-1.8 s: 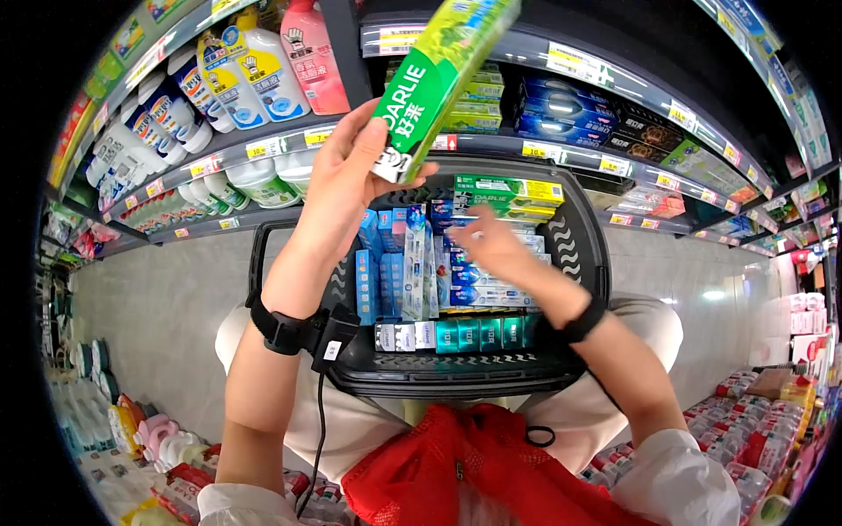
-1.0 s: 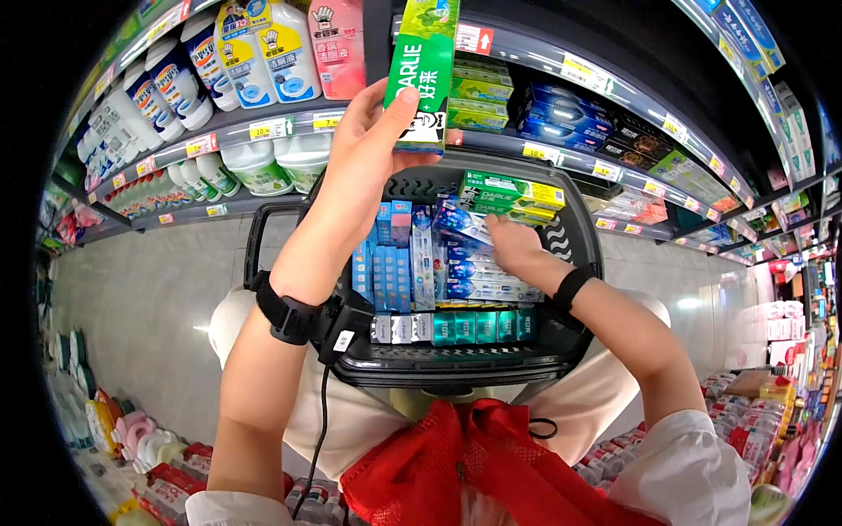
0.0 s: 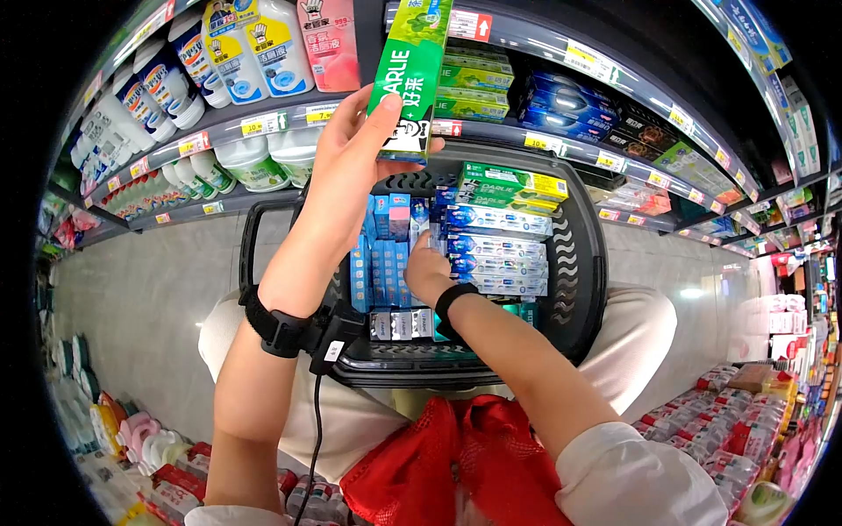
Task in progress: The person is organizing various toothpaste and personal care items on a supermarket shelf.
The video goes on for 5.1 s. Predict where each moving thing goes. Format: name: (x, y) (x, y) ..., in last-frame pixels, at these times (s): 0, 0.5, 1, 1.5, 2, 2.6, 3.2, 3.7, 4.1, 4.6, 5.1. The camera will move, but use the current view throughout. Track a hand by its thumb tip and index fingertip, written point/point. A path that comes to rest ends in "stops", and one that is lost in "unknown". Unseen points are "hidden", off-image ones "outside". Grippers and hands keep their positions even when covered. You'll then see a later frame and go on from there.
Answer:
green Darlie toothpaste box: (412, 72) (413, 69) (445, 74) (509, 144) (520, 186) (518, 167) (436, 73) (435, 65) (455, 61) stops
blue and white toothpaste box: (497, 220) (497, 220) (497, 220) (497, 220) (497, 220) (497, 220) (497, 220) (497, 220) (497, 220) (503, 220) (513, 210)
blue and white toothpaste box: (421, 243) (458, 247) (497, 238) (504, 240) (504, 240) (504, 240) (504, 240) (504, 240) (504, 240) (507, 240) (517, 229)
left hand: (394, 91)/(406, 87) (397, 83)/(417, 82) (419, 89)/(433, 90) (439, 139)/(449, 107) (428, 123)/(445, 156) (463, 153)/(461, 136) (282, 78)/(290, 77) (286, 76)/(299, 73) (329, 85)/(331, 81) (335, 194)/(311, 163) (335, 193)/(317, 165)
right hand: (409, 266)/(430, 232) (473, 265)/(479, 240) (524, 248)/(521, 244) (568, 148)/(537, 167) (564, 174)/(542, 182) (537, 192)/(543, 159) (477, 86)/(471, 63) (477, 84)/(467, 71) (477, 104)/(473, 82) (584, 246)/(594, 208) (593, 251)/(591, 206)

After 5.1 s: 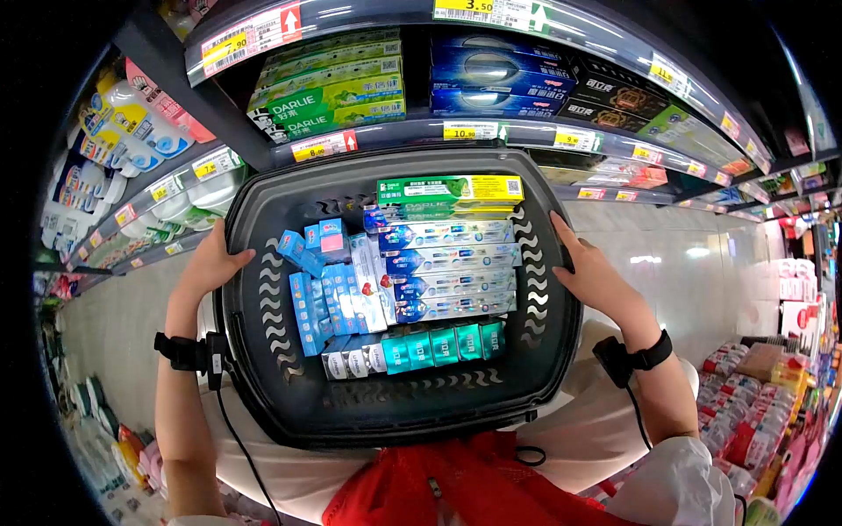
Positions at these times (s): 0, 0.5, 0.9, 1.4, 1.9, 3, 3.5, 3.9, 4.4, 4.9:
blue and white toothpaste box: (446, 234) (446, 229) (442, 237) (441, 242) (451, 231) (447, 233) (431, 241) (425, 241) (438, 234) (433, 235)
blue and white toothpaste box: (453, 259) (453, 252) (448, 263) (444, 271) (455, 257) (453, 260) (435, 269) (428, 270) (441, 261) (438, 261)
blue and yellow children's toothpaste box: (299, 251) (307, 248) (294, 267) (283, 274) (309, 252) (301, 252) (271, 252) (266, 252) (288, 233) (287, 239)
left hand: (247, 251)/(227, 221) (253, 256)/(235, 224) (245, 258)/(226, 219) (255, 253)/(239, 220) (246, 255)/(233, 223) (248, 255)/(232, 216) (259, 232)/(250, 196) (260, 224)/(248, 192) (255, 217)/(252, 192) (254, 219)/(252, 197)
right hand: (560, 268)/(555, 210) (557, 260)/(551, 201) (557, 261)/(549, 198) (555, 274)/(553, 205) (563, 273)/(557, 210) (562, 275)/(561, 205) (556, 293)/(562, 215) (552, 296)/(558, 213) (557, 274)/(552, 201) (553, 263)/(539, 188)

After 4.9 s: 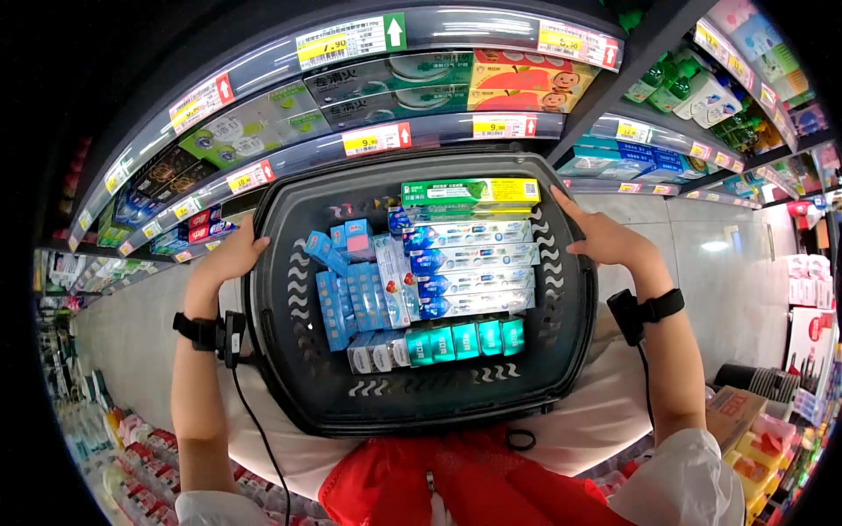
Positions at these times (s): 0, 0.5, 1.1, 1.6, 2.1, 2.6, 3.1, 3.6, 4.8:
blue and yellow children's toothpaste box: (325, 251) (335, 255) (336, 248) (364, 199) (390, 245) (394, 230) (404, 239) (419, 241) outside
left hand: (264, 236)/(255, 213) (328, 250)/(338, 229) (319, 239)/(329, 228) (279, 188)/(301, 196) (309, 204)/(341, 248) (296, 201)/(345, 225) (298, 209)/(350, 228) (373, 266)/(375, 242) outside
right hand: (575, 248)/(556, 186) (578, 228)/(558, 179) (581, 218)/(560, 179) (544, 218)/(546, 190) (457, 218)/(452, 210) (463, 178)/(445, 199) (484, 186)/(459, 202) (488, 172)/(471, 179) (610, 131)/(611, 107)

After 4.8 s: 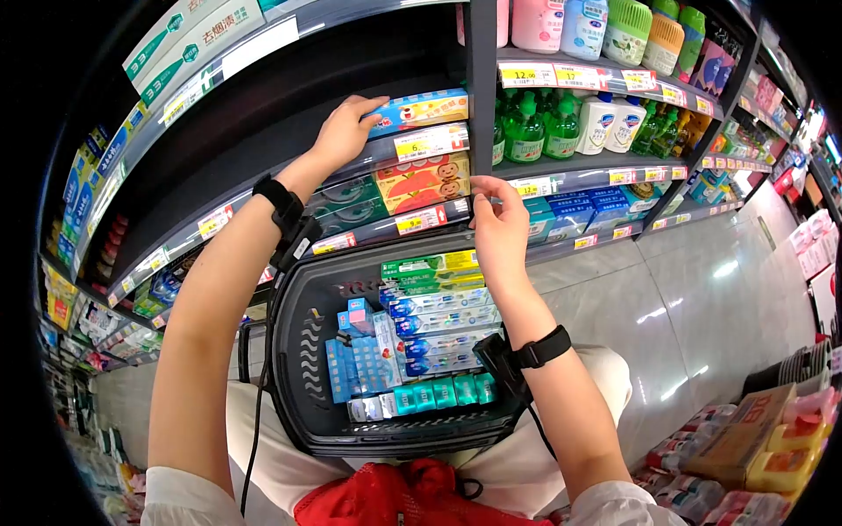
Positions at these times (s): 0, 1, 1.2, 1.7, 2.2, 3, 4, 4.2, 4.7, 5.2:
blue and pink children's toothpaste box: (359, 314) (360, 314) (363, 314) (364, 308) (355, 345) (368, 290) (325, 286) (332, 281) (356, 267) (269, 139)
left hand: (378, 112)/(384, 95) (357, 324)/(358, 310) (358, 323)/(359, 309) (332, 280)/(334, 278) (330, 287)/(341, 288) (313, 313)/(308, 293) (333, 302)/(336, 280) (315, 285)/(324, 269) (309, 277)/(321, 269) (234, 158)/(232, 153)
right hand: (477, 194)/(475, 177) (478, 215)/(472, 208) (469, 220)/(463, 214) (439, 246)/(437, 243) (358, 341)/(361, 342) (417, 239)/(400, 262) (368, 315)/(371, 305) (383, 283)/(385, 277) (411, 244)/(408, 243) (416, 235)/(412, 237)

